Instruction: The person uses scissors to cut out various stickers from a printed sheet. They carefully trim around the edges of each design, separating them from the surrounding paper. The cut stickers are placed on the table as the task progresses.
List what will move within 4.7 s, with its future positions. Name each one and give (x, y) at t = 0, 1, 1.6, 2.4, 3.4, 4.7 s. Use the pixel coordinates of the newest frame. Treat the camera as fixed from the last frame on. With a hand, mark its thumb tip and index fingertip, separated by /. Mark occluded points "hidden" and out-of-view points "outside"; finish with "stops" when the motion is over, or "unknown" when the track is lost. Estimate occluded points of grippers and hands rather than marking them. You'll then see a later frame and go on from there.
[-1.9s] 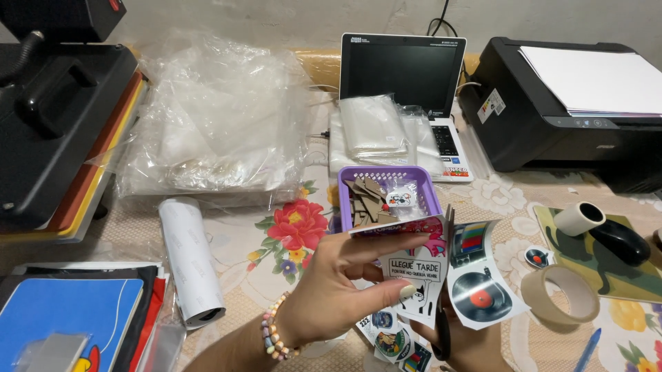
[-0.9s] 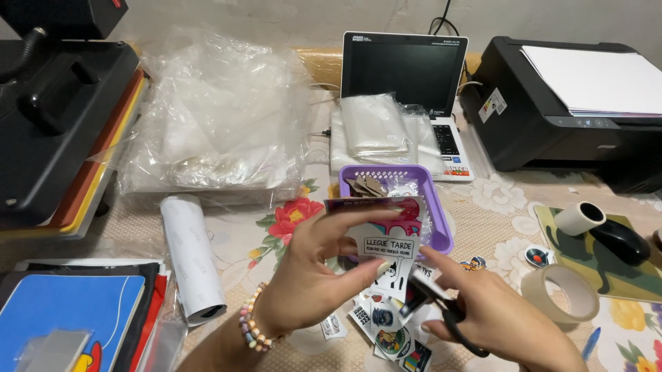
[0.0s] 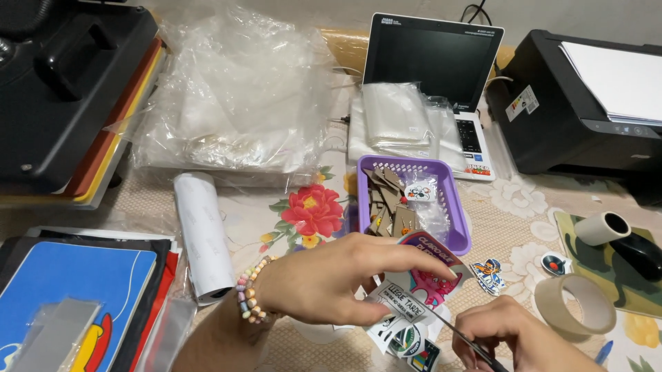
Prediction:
black-handled scissors: (468, 343) (451, 336) (449, 338) (461, 353) (420, 283) (481, 269)
white 'Llegué tarde' sticker: (396, 310) (393, 313) (398, 322) (403, 337) (348, 318) (348, 318)
pink cartoon sticker: (432, 269) (432, 270) (438, 279) (443, 292) (392, 278) (399, 304)
vinyl record sticker: hidden hidden hidden hidden (407, 309) (440, 204)
left hand: (387, 311)/(451, 278) (383, 314)/(452, 284) (387, 322)/(459, 293) (395, 333)/(460, 300) (365, 299)/(395, 296) (425, 257)/(446, 208)
right hand: (447, 371)/(489, 366) (441, 371)/(472, 371) (443, 371)/outside (444, 371)/outside (413, 311)/(424, 300) (433, 284)/(471, 292)

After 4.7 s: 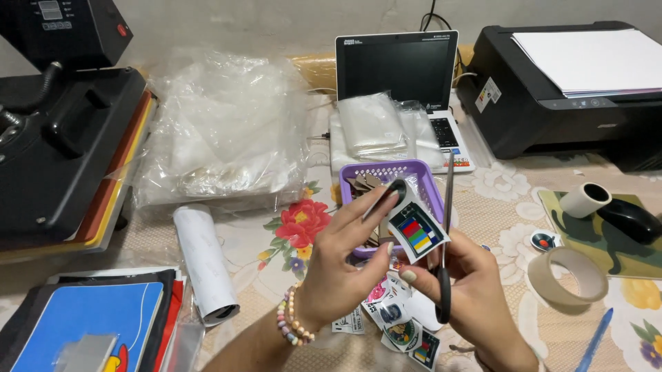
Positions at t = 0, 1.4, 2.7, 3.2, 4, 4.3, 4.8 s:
black-handled scissors: (445, 248) (474, 295) (413, 298) stops
vinyl record sticker: (391, 194) (353, 264) (332, 273) (336, 276) stops
color-bar TV sticker: (417, 230) (376, 226) (384, 244) stops
left hand: (389, 244)/(394, 196) (359, 256)/(382, 228) (341, 269)/(378, 249) (346, 273)/(382, 252) (350, 274)/(384, 252) (354, 272)/(384, 252) (355, 272)/(385, 252)
right hand: (405, 269)/(439, 270) (461, 343)/(463, 294) (396, 332)/(425, 318) (396, 330)/(428, 320) stops

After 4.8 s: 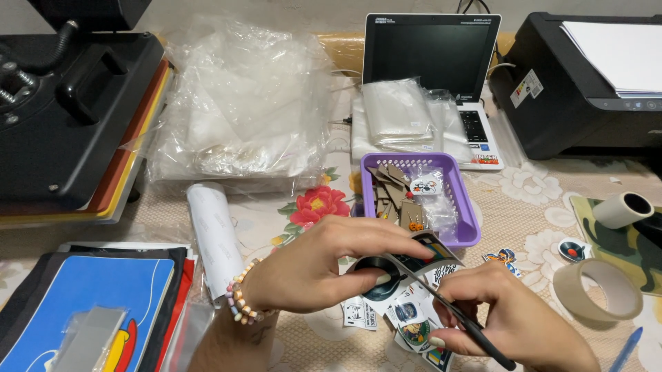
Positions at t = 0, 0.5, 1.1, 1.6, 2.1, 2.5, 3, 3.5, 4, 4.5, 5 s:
black-handled scissors: (447, 304) (446, 302) (573, 328) (571, 312) (475, 331) (487, 315) (500, 298) (477, 307) (499, 334) (465, 354) (473, 312)
vinyl record sticker: (375, 278) (376, 278) (376, 248) (416, 312) (410, 314) (410, 314) (410, 314) (410, 314) (410, 314) hidden hidden
color-bar TV sticker: (430, 248) (430, 249) (409, 218) (441, 304) (432, 310) (427, 304) (429, 289) stops
color-bar TV sticker: (438, 356) (438, 356) (438, 356) (438, 356) (438, 356) (438, 356) (438, 356) (438, 356) (438, 356) outside (427, 306)
sticker with two orange figures: (444, 311) (444, 311) (444, 311) (444, 311) (442, 313) (446, 306) (451, 307) (429, 321) (394, 296) (401, 312) (398, 309)
left hand: (391, 274)/(427, 256) (392, 274)/(427, 255) (383, 246)/(415, 219) (419, 305)/(437, 307) (404, 341)/(407, 320) (405, 358)/(411, 314) (392, 312)/(386, 280) (402, 322)/(403, 301) (381, 293)/(379, 297) (389, 303)/(384, 304) (397, 313)/(401, 285)
right hand: (425, 335)/(462, 326) (426, 330)/(464, 324) (542, 366)/(558, 342) (551, 358)/(562, 324) (463, 341)/(468, 324) (474, 318)/(476, 310) (472, 309)/(489, 310) (450, 320)/(465, 321) (477, 355)/(486, 340) (463, 371)/(478, 370) (457, 324)/(469, 311)

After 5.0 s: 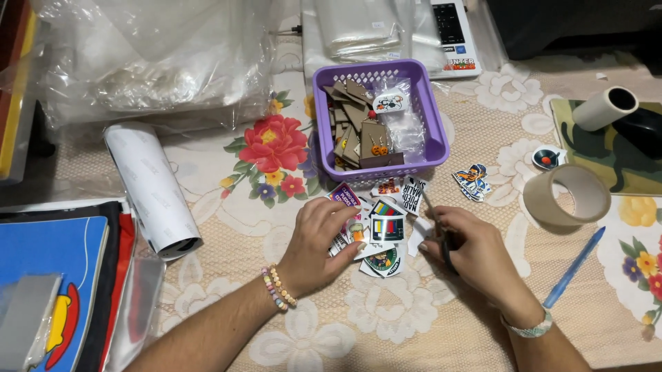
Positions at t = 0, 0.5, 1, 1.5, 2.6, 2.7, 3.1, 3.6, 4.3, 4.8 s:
black-handled scissors: (439, 229) (465, 228) (425, 315) (419, 315) (461, 246) (466, 244) (463, 242) (460, 224) (473, 215) (462, 230)
white 'mate' sticker: (419, 237) (427, 244) (394, 270) (387, 276) (370, 249) stops
rolled white sticker sheet: (152, 191) (152, 191) (152, 191) (152, 191) (163, 193) (170, 191) (173, 189) (187, 204) (214, 177) (278, 234)
left hand: (360, 241)/(362, 211) (358, 237)/(360, 215) (364, 255)/(364, 244) (370, 261)/(371, 264) (159, 152)/(113, 147) (165, 154)/(117, 145) (185, 163)/(116, 135) (206, 192)/(179, 173) (236, 208)/(230, 147) (308, 270)/(318, 226)
right hand: (423, 244)/(435, 229) (441, 250)/(452, 240) (421, 313)/(420, 308) (413, 315)/(413, 309) (435, 242)/(446, 241) (440, 239)/(452, 240) (435, 242)/(450, 237) (430, 245)/(442, 229) (440, 225)/(454, 204) (419, 242)/(446, 226)

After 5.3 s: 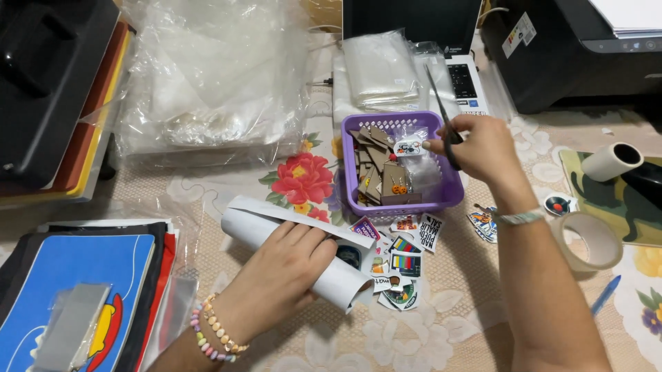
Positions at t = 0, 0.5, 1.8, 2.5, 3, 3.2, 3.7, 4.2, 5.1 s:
black-handled scissors: (445, 119) (415, 128) (463, 209) (462, 160) (495, 154) (489, 144) (463, 134) (456, 233) (369, 282)
rolled white sticker sheet: (298, 253) (296, 253) (285, 255) (283, 255) (284, 256) (286, 258) (284, 257) (280, 255) (314, 235)
white cartoon sticker: (411, 147) (400, 150) (388, 286) stops
purple plastic basket: (401, 165) (401, 165) (401, 165) (400, 164) (413, 147) (411, 133) (393, 126) stops
left hand: (313, 294)/(322, 263) (310, 291)/(319, 262) (305, 295)/(314, 264) (309, 295)/(314, 263) (309, 294)/(315, 264) (310, 297)/(316, 266) (310, 296)/(314, 263) (305, 294)/(314, 260) (359, 299)/(345, 252)
right hand: (425, 145)/(438, 142) (401, 153)/(423, 147) (432, 216)/(449, 212) (441, 167)/(452, 157) (465, 158)/(485, 154) (463, 145)/(481, 140) (442, 131)/(458, 129) (440, 246)/(439, 221) (399, 282)/(388, 279)

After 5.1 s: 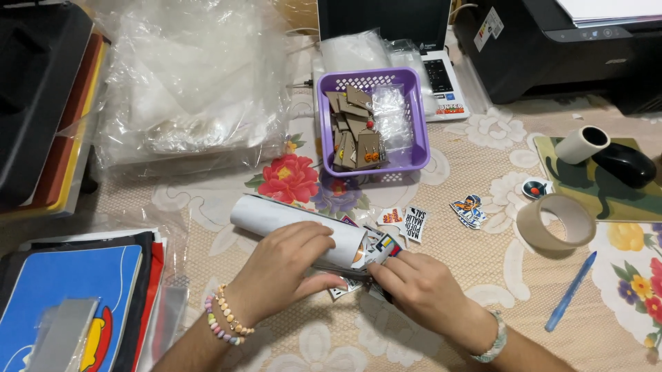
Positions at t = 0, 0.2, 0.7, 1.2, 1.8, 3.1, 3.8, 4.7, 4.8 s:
black-handled scissors: (357, 274) (353, 274) (361, 249) (357, 261) (352, 271) (345, 267) (340, 263) (349, 270) (334, 262)
roll of clear packing tape: (556, 223) (556, 223) (556, 223) (556, 223) (556, 223) (524, 124) (527, 132) stops
small round record sticker: (535, 189) (535, 189) (535, 189) (535, 189) (535, 189) (535, 189) (518, 183) hidden hidden
left hand: (347, 290)/(331, 246) (335, 276)/(331, 271) (299, 252)/(307, 256) (297, 259)/(300, 262) (296, 266)/(299, 270) (287, 262)/(290, 266) (281, 258)/(286, 260) (296, 269)/(299, 263) (289, 264)/(291, 261)
right hand: (385, 272)/(375, 269) (379, 280)/(362, 266) (418, 182)/(426, 174) (446, 149)/(445, 145) (613, 124)/(618, 120) (521, 143)/(522, 144) (522, 187)/(524, 185) (374, 291)/(359, 265) (366, 286)/(348, 255)

